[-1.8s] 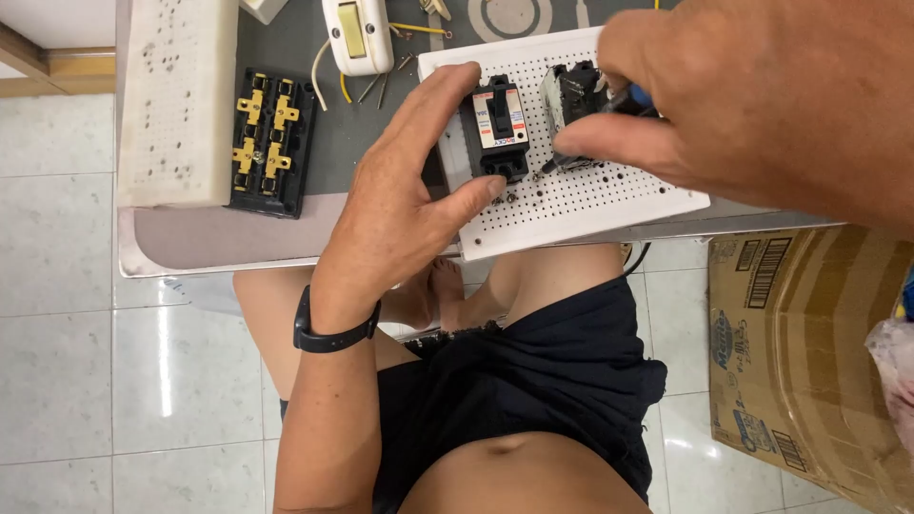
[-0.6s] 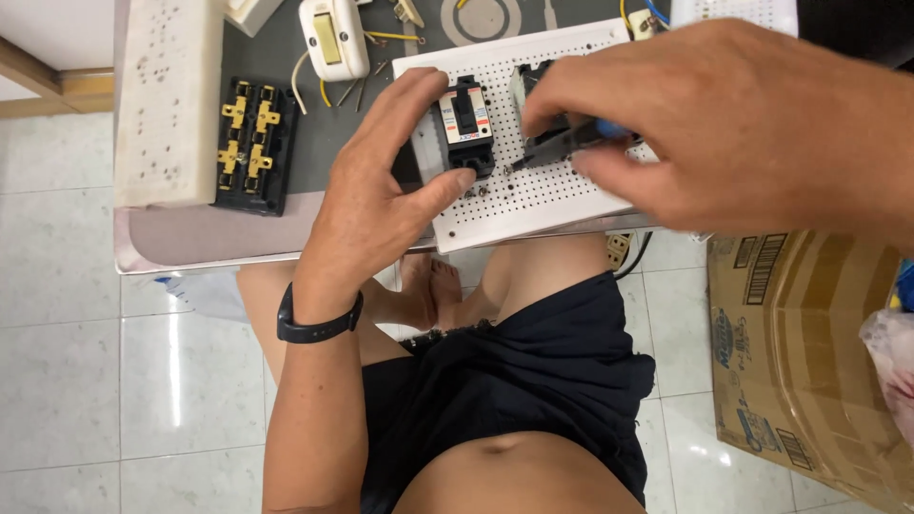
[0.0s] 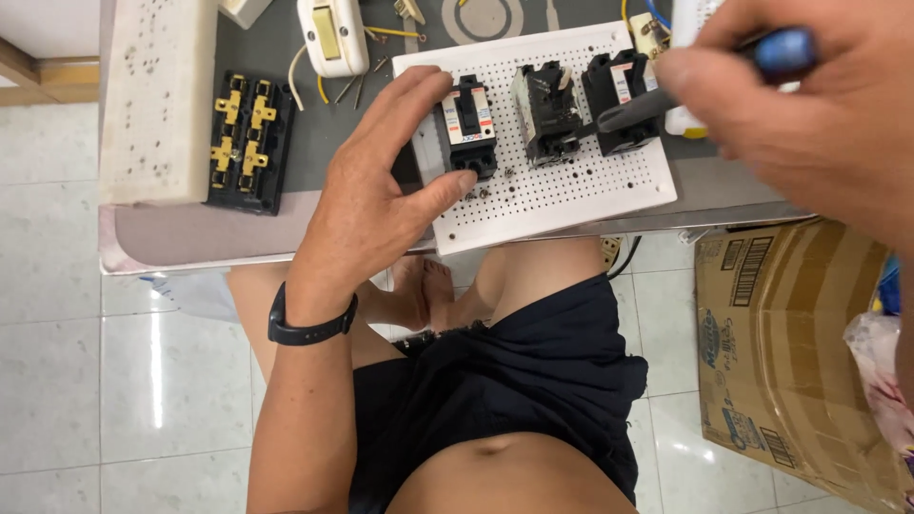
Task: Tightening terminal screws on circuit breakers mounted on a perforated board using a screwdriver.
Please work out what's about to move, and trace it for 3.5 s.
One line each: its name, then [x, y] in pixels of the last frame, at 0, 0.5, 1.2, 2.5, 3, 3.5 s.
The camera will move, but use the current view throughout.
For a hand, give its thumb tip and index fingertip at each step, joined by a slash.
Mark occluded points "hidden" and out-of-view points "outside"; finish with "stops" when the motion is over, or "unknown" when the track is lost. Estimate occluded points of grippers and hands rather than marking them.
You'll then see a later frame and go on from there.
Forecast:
black screwdriver with blue band: [693, 86] [666, 76] [628, 83] [646, 76] [641, 65] [654, 61]
right hand: [665, 54]/[698, 95] [615, 54]/[665, 82] [599, 76]/[610, 52] [632, 74]/[620, 37] [603, 41]/[713, 84] [645, 61]/[666, 44]

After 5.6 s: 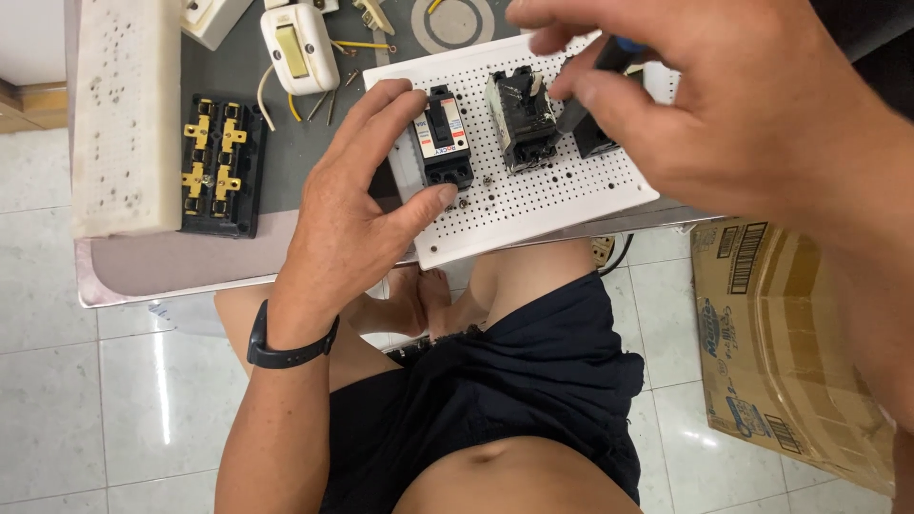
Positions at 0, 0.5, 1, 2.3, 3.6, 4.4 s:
black screwdriver with blue band: [597, 77] [610, 74] [623, 71] [616, 71] [615, 59] [587, 85]

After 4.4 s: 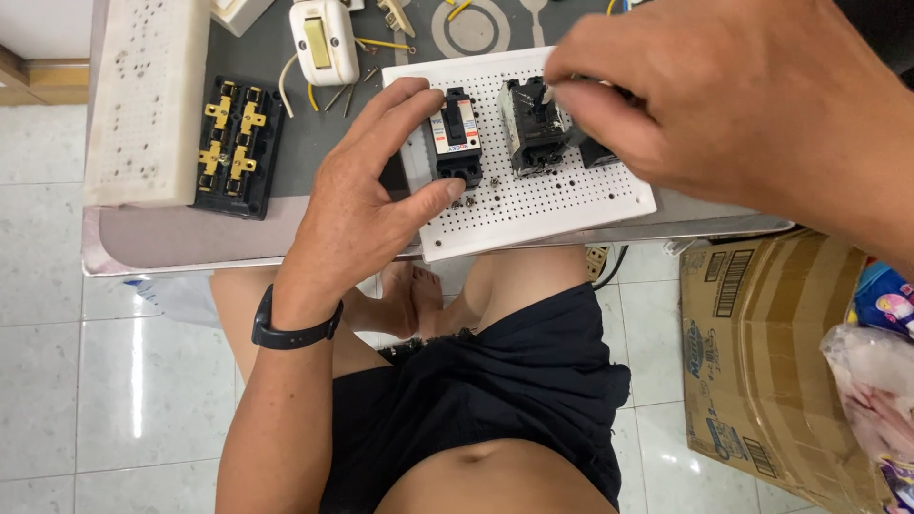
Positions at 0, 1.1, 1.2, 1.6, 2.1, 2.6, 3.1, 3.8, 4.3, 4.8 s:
black screwdriver with blue band: [607, 97] [624, 95] [632, 91] [626, 87] [614, 92] [614, 90] [619, 85] [616, 101] [621, 101] [606, 92]
right hand: [566, 88]/[579, 70] [599, 100]/[542, 42] [591, 94]/[556, 54] [586, 94]/[585, 37] [597, 109]/[544, 35] [588, 101]/[554, 32] [613, 82]/[565, 20] [592, 108]/[560, 22] [623, 103]/[545, 35] [592, 91]/[573, 56]

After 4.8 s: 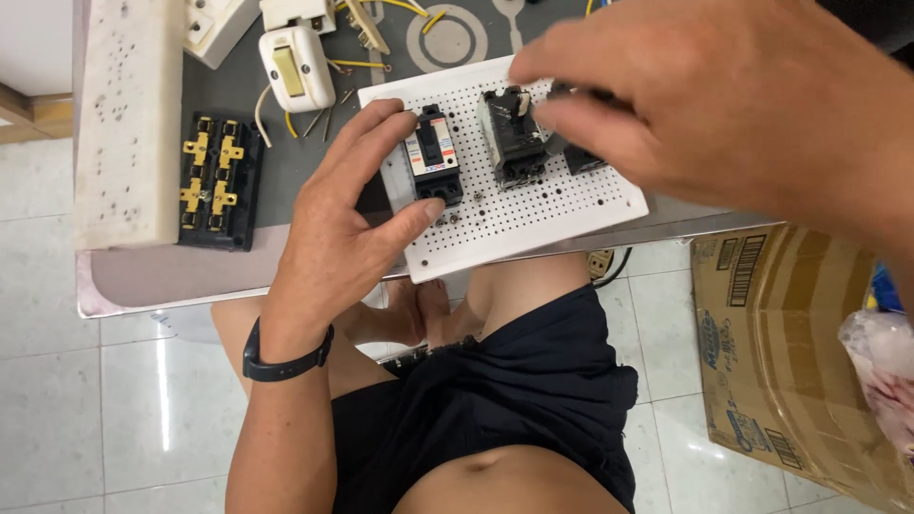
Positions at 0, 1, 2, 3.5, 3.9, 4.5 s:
black screwdriver with blue band: [568, 103] [588, 100] [597, 101] hidden hidden [615, 99]
right hand: [553, 103]/[532, 68] [578, 98]/[528, 38] [601, 86]/[565, 36] [614, 104]/[617, 106] [589, 108]/[594, 92] [593, 95]/[541, 62]

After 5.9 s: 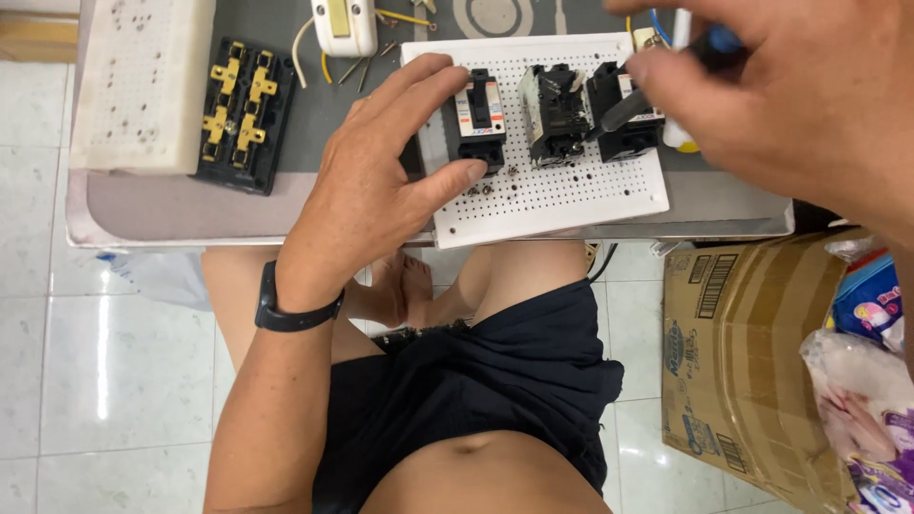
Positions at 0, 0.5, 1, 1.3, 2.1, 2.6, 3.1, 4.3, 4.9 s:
black screwdriver with blue band: hidden [670, 84] [665, 95] [678, 89] [711, 80] [635, 127] [631, 136] [641, 152] [638, 150]
small metal terminal screw: hidden hidden hidden [593, 144] [598, 139] [513, 185] [516, 185] [527, 187] [530, 186]

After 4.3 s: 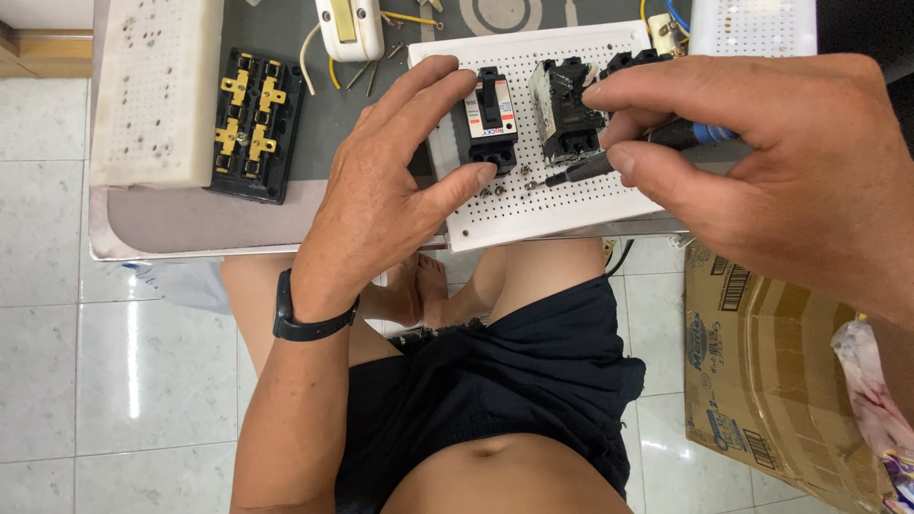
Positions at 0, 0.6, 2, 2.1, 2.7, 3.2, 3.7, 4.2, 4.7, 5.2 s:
black screwdriver with blue band: [650, 146] [647, 145] [625, 142] [623, 141] [652, 134] [644, 133] [631, 134] [620, 128] [614, 125] [628, 125]
right hand: [624, 132]/[599, 106] [611, 132]/[592, 98] [602, 129]/[563, 90] [601, 130]/[558, 91] [624, 112]/[595, 75] [613, 114]/[586, 78] [604, 113]/[566, 83] [593, 103]/[554, 76] [595, 102]/[553, 75] [600, 109]/[565, 69]

